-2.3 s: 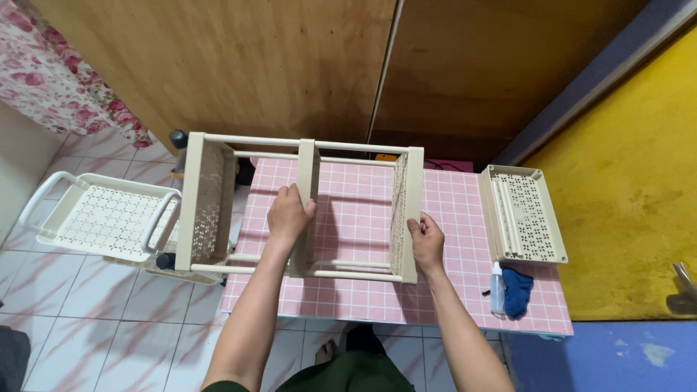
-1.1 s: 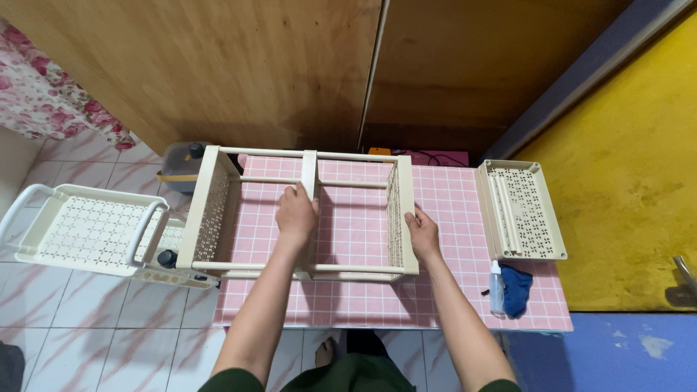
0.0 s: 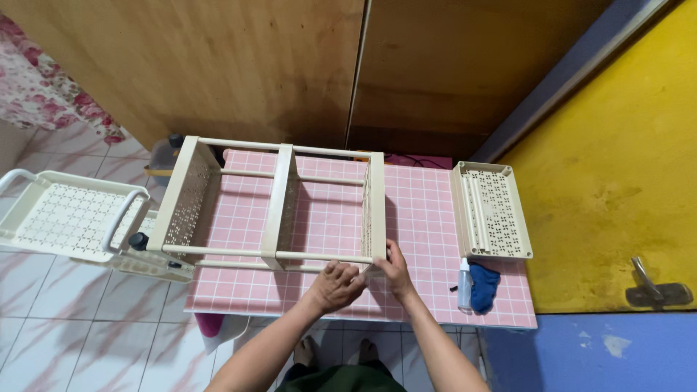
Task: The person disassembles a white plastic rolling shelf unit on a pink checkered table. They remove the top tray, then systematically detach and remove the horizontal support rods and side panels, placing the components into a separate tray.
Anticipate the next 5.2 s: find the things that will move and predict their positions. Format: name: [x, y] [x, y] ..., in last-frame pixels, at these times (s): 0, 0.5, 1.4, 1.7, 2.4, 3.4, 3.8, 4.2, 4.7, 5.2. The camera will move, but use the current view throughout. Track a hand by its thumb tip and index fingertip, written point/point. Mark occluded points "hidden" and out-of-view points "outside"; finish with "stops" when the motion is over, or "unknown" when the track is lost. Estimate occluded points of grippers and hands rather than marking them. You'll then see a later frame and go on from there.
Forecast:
cream perforated plastic tray: [375, 211] [374, 209] [375, 210] [370, 211] [371, 209] [375, 215] [375, 212] [377, 212] [381, 207] [392, 197]
left hand: [366, 284]/[365, 277] [359, 273]/[358, 267] [365, 288]/[362, 283] [370, 263]/[359, 258] [361, 222]/[351, 217] [370, 156]/[363, 154] [360, 182]/[359, 179] [361, 183]/[360, 180] [357, 183]/[363, 179] [388, 188]/[384, 177]
right hand: [377, 258]/[377, 242] [379, 273]/[370, 262] [375, 273]/[371, 266] [376, 250]/[373, 258] [383, 234]/[380, 241] [377, 162]/[376, 170] [377, 162]/[376, 169] [374, 170]/[377, 170] [376, 165]/[378, 166] [395, 156]/[397, 155]

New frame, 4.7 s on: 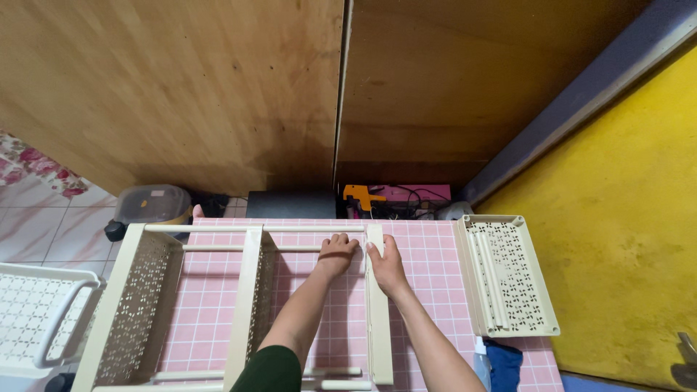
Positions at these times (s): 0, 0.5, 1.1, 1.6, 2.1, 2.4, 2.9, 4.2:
cream perforated plastic tray: [378, 304] [390, 291] [406, 292] [458, 322] [504, 285] [500, 276] [496, 278] [505, 282]
left hand: [349, 252]/[355, 245] [385, 283]/[380, 261] [391, 311]/[379, 284] [442, 348]/[437, 321] [484, 342]/[474, 316] [485, 330]/[476, 309] [480, 328]/[469, 308] [489, 358]/[476, 327]
right hand: [369, 245]/[372, 243] [392, 236]/[394, 232] [451, 313]/[466, 293] [507, 366]/[501, 357] [545, 324]/[539, 314] [542, 312]/[534, 302] [537, 311]/[530, 303] [543, 344]/[549, 316]

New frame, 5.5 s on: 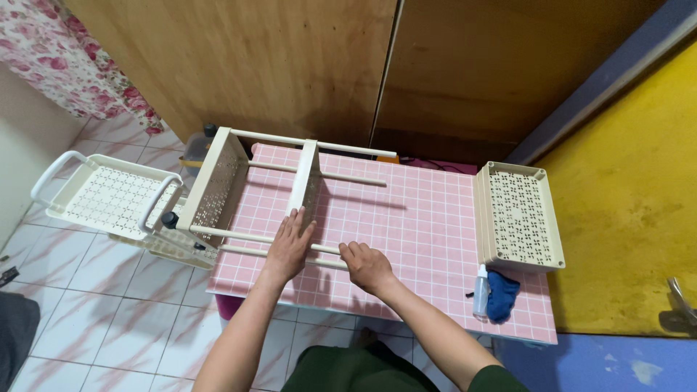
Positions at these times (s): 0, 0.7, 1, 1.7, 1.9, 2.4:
white plastic support rod: [325, 248] [326, 246] [326, 248] [327, 247] [331, 243] [357, 241]
left hand: [303, 244]/[313, 221] [304, 242]/[306, 231] [305, 242]/[305, 233] [304, 241]/[306, 232] [304, 239]/[305, 233] [317, 248]/[313, 210]
right hand: [345, 258]/[343, 247] [339, 254]/[351, 253] [338, 254]/[348, 253] [341, 252]/[348, 260] [346, 247]/[358, 250] [369, 255]/[370, 248]

